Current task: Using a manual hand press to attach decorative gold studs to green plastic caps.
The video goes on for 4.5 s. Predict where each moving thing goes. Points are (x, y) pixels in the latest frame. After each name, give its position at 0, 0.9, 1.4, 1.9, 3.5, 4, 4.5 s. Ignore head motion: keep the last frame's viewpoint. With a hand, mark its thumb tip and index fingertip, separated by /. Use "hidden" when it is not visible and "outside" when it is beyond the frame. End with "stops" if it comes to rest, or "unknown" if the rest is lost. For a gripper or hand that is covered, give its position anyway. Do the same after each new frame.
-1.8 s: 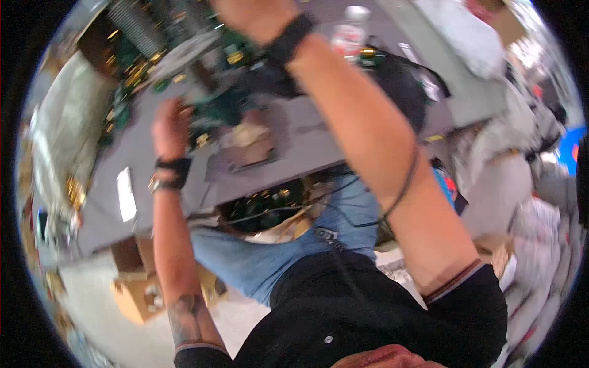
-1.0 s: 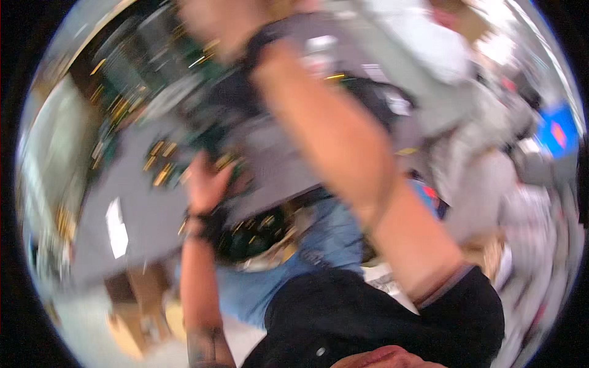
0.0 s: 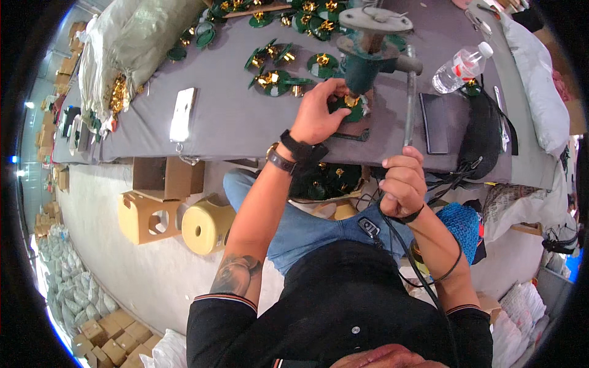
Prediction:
metal press lever with red knob: (410, 109) (424, 43) (425, 43) (425, 43) hidden (426, 43) (426, 47)
green cap with gold stud: (350, 106) (328, 103) (319, 173) hidden hidden hidden hidden
green cap with gold stud: (299, 86) (299, 86) (299, 86) (297, 77) (317, 172) hidden hidden
green cap with gold stud: (257, 61) (257, 61) (257, 61) (257, 61) (257, 61) (258, 60) (350, 108)
left hand: (351, 110)/(347, 84) (323, 104)/(325, 90) (316, 190)/(329, 178) (293, 94)/(305, 85) (315, 180)/(323, 165) (255, 84)/(262, 73) (347, 108)/(341, 95)
right hand: (391, 189)/(387, 185) outside unknown

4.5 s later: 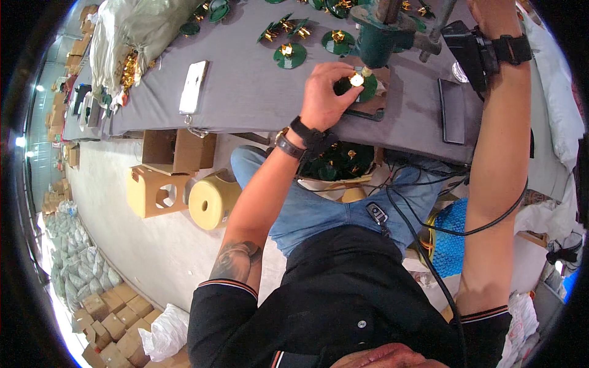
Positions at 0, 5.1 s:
metal press lever with red knob: (441, 23) (440, 94)
green cap with gold stud: (338, 41) (360, 82)

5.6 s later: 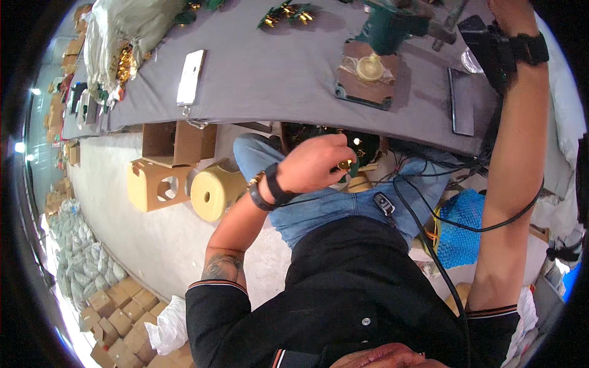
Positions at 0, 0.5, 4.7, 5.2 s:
metal press lever with red knob: (467, 43) (463, 7) hidden (464, 7)
left hand: (347, 164)/(355, 154) (311, 20)/(321, 13) (343, 161)/(357, 149) (283, 14)/(292, 6)

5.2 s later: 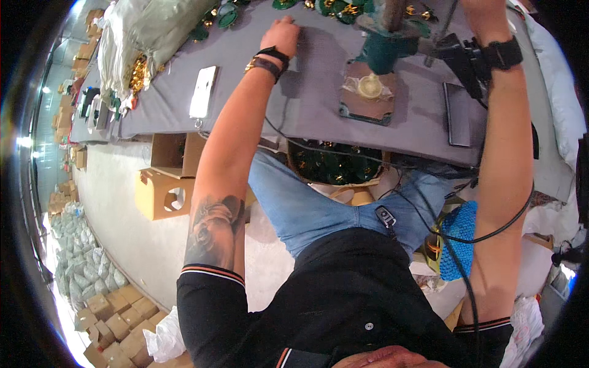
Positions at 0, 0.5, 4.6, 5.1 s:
green cap with gold stud: (287, 22) (375, 87) hidden hidden
left hand: (291, 35)/(299, 27) (383, 91)/(379, 74) (321, 100)/(303, 109) (341, 125)/(335, 116)

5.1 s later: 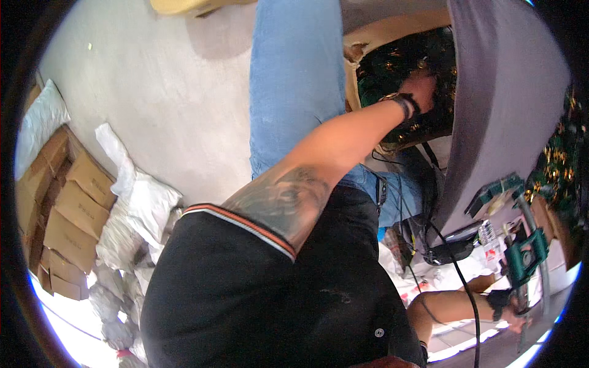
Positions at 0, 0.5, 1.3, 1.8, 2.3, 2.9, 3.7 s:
metal press lever with red knob: (522, 308) (519, 287) (524, 289) (525, 290) (524, 284) (521, 282) (517, 283)
green cap with gold stud: hidden hidden hidden hidden (548, 127) (548, 133) (501, 193)
left hand: (430, 96)/(435, 83) (405, 137)/(401, 131) (529, 160)/(530, 180) (536, 145)/(537, 154) (527, 140)/(533, 161) (542, 138)/(556, 131) (508, 195)/(509, 183)
right hand: (532, 306)/(531, 313) (537, 287)/(536, 289) (529, 300)/(531, 300) (535, 299)/(535, 300) (535, 295)/(536, 299) (536, 298)/(537, 296) (535, 303)/(535, 304)

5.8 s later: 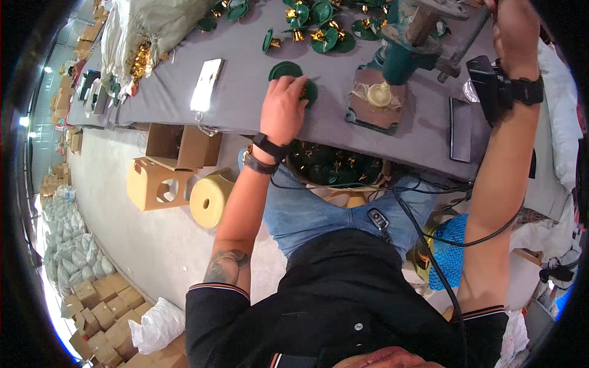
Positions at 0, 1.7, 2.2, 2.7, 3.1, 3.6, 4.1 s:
metal press lever with red knob: (470, 39) hidden (462, 40) (462, 40) (462, 40) (451, 112) (465, 42)
green cap with gold stud: (306, 92) (332, 163) hidden hidden hidden hidden hidden
green cap with gold stud: (285, 74) (285, 74) (305, 100) (324, 104) (363, 98) (384, 94) (375, 96)
left hand: (306, 100)/(313, 86) (327, 157)/(340, 146) (301, 108)/(301, 98) (319, 110)/(317, 93) (358, 100)/(356, 85) (389, 96)/(378, 81) (381, 99)/(376, 87)

